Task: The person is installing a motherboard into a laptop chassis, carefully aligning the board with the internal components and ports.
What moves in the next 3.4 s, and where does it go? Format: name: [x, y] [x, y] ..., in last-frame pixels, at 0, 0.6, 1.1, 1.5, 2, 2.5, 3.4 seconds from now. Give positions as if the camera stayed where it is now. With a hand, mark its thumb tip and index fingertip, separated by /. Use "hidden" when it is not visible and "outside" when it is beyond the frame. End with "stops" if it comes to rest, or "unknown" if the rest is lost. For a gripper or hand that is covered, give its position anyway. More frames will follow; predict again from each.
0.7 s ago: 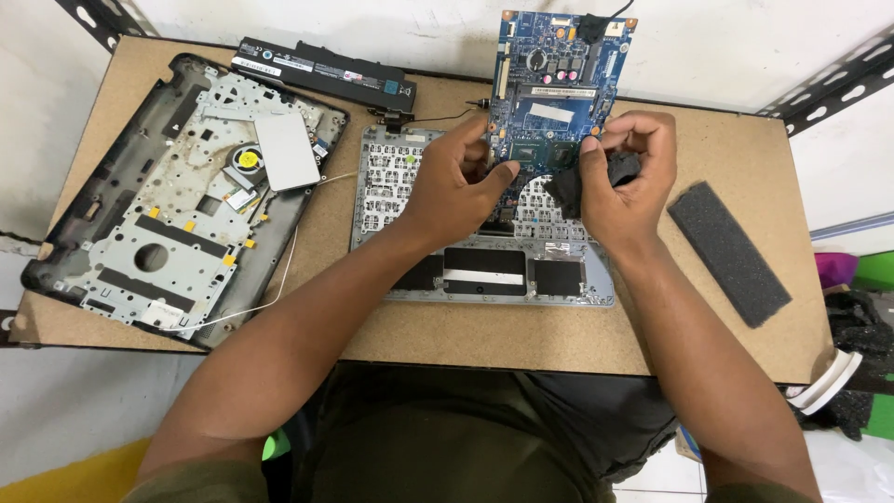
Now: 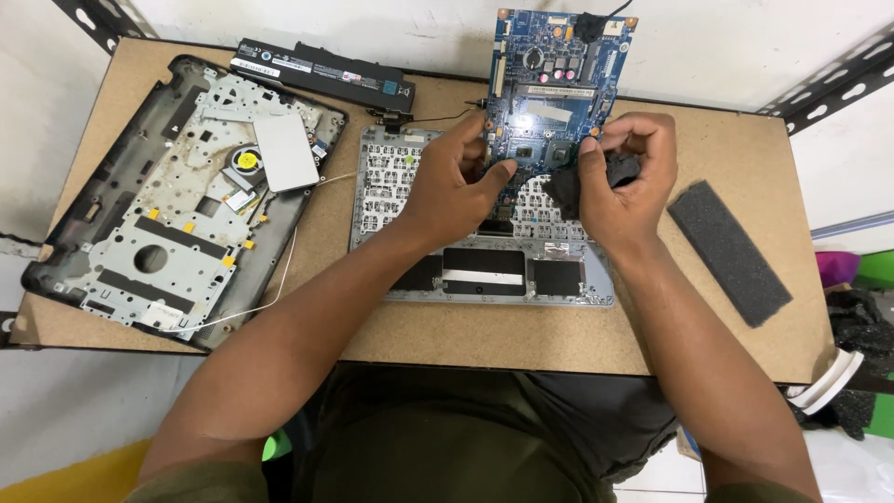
left hand: [503, 161]/[505, 112] [505, 162]/[496, 105] [494, 161]/[488, 96] [498, 157]/[483, 91] [499, 159]/[489, 87] [510, 145]/[495, 68] [507, 149]/[483, 82]
right hand: [599, 132]/[615, 126] [592, 136]/[608, 126] [585, 135]/[601, 127] [585, 137]/[601, 129] [587, 137]/[606, 128] [581, 138]/[601, 131] [576, 143]/[595, 127]

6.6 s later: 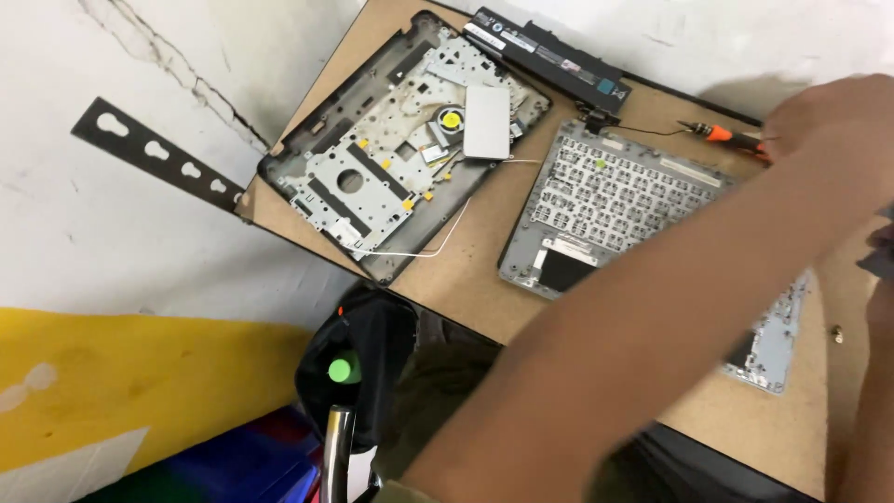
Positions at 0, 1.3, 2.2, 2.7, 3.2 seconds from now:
black cloth: [880, 257] [770, 260] [764, 261] stops
left hand: [877, 148]/[882, 157] [730, 172]/[734, 164] [725, 173]/[743, 157] [723, 173]/[744, 157] [726, 175]/[751, 159]
right hand: [892, 243]/[883, 224] [786, 211]/[813, 201] [783, 212]/[803, 207] [779, 214]/[793, 207] [776, 212]/[786, 206]

